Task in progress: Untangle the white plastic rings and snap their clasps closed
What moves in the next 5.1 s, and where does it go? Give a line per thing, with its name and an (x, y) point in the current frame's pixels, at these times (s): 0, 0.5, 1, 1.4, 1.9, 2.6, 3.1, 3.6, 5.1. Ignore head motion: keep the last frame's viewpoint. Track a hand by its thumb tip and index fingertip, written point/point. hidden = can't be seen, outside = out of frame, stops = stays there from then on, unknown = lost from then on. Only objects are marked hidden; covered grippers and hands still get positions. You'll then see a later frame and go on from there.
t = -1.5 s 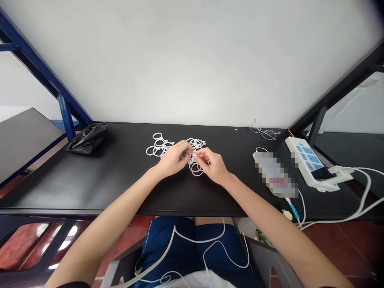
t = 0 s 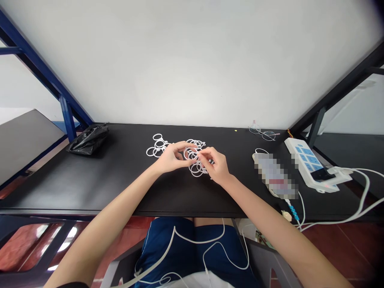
white plastic clasp ring: (190, 154) (188, 153) (186, 154) (185, 155) (185, 155) (186, 155) (172, 146) (160, 144) hidden
left hand: (196, 161)/(198, 148) (198, 159)/(195, 156) (196, 155)/(192, 156) (194, 152)/(192, 159) (194, 154)/(191, 160) (195, 154)/(191, 160) (182, 143)/(178, 145) (173, 144)/(162, 142) (194, 165)/(194, 166)
right hand: (200, 157)/(199, 157) (197, 158)/(198, 158) (199, 156)/(197, 161) (197, 159)/(197, 163) (197, 159)/(198, 164) (197, 159)/(198, 164) (199, 158)/(196, 151) (199, 158)/(196, 152) (206, 153)/(202, 149)

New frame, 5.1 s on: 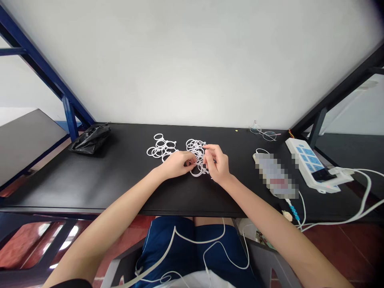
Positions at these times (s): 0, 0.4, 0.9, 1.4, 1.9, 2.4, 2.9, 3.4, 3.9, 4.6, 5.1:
white plastic clasp ring: (197, 161) (196, 157) (195, 156) (194, 156) (194, 157) (193, 157) (193, 157) (191, 156) (189, 157) (190, 152) (188, 153)
left hand: (195, 164)/(194, 165) (194, 156)/(196, 157) (193, 154)/(197, 153) (193, 154)/(197, 152) (192, 154)/(197, 153) (191, 156)/(198, 154) (198, 162)/(201, 153) (197, 161)/(198, 153) (198, 164)/(194, 155) (200, 166)/(198, 146) (200, 159)/(195, 154)
right hand: (207, 152)/(203, 149) (202, 154)/(200, 153) (200, 155)/(198, 152) (198, 159)/(197, 156) (195, 160)/(195, 159) (195, 160)/(197, 163) (197, 158)/(200, 160) (197, 159)/(198, 157) stops

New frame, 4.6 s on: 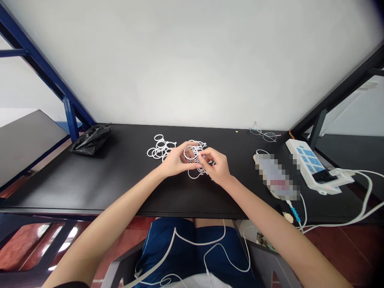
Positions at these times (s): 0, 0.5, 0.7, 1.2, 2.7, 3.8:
white plastic clasp ring: (190, 153) (189, 154) (188, 153) (189, 155) (188, 157) (171, 141)
left hand: (201, 167)/(198, 146) (200, 160)/(195, 155) (199, 158)/(195, 155) (197, 153)/(195, 158) (197, 154)/(195, 161) (176, 132)/(179, 138)
right hand: (199, 158)/(199, 157) (198, 158)/(197, 157) (198, 158)/(197, 157) (201, 157)/(201, 165) (200, 159)/(201, 167) (189, 177)/(192, 175)

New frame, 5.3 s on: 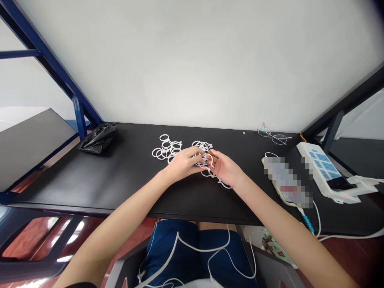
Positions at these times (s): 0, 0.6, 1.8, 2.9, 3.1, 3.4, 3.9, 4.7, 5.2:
white plastic clasp ring: (207, 160) (201, 159) (199, 157) (197, 159) (196, 161) (197, 162) (196, 161) (196, 161) (184, 151)
left hand: (208, 167)/(203, 164) (207, 165)/(199, 162) (205, 162)/(202, 151) (203, 161)/(198, 156) (204, 162)/(199, 158) (204, 163)/(199, 160) (205, 163)/(198, 160) (204, 163)/(198, 159) (194, 150)/(189, 148)
right hand: (210, 149)/(210, 152) (210, 151)/(208, 151) (208, 155)/(209, 157) (207, 151)/(215, 168) (206, 155)/(217, 170) (205, 157)/(216, 169) (204, 158)/(214, 168) (205, 158)/(214, 168) (214, 146)/(214, 155)

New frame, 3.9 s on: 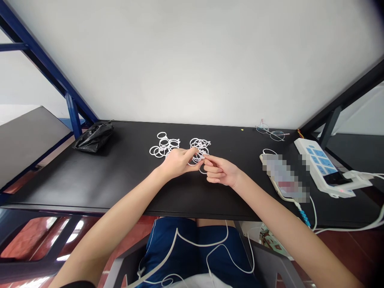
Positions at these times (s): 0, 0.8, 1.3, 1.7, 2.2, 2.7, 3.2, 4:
white plastic clasp ring: (194, 158) (194, 158) (182, 148) (175, 148) (175, 149) hidden hidden hidden
left hand: (203, 160)/(196, 158) (203, 160)/(196, 157) (192, 147)/(187, 146) (184, 150)/(181, 147) (185, 149)/(184, 147) (192, 157)/(195, 158) stops
right hand: (202, 155)/(212, 165) (203, 155)/(212, 165) (212, 143)/(212, 152) (214, 142)/(211, 147) (214, 143)/(212, 147) stops

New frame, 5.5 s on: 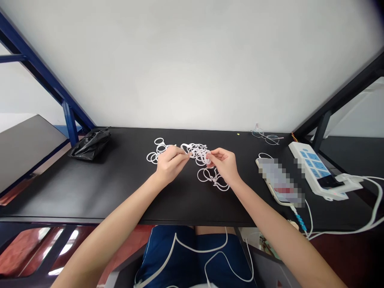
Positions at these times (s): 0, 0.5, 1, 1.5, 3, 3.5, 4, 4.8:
white plastic clasp ring: (188, 150) (191, 151) (199, 157) (199, 160) (197, 164) stops
left hand: (189, 154)/(187, 159) (188, 156)/(191, 159) (197, 162)/(197, 161) (200, 167)/(197, 168) (205, 170)/(203, 161) (204, 169)/(203, 163) (204, 169)/(203, 166) (203, 168)/(203, 167)
right hand: (205, 153)/(208, 157) (212, 155)/(208, 153) (207, 157)/(203, 149) (207, 163)/(205, 157) (209, 167)/(204, 171) (209, 169)/(205, 173) stops

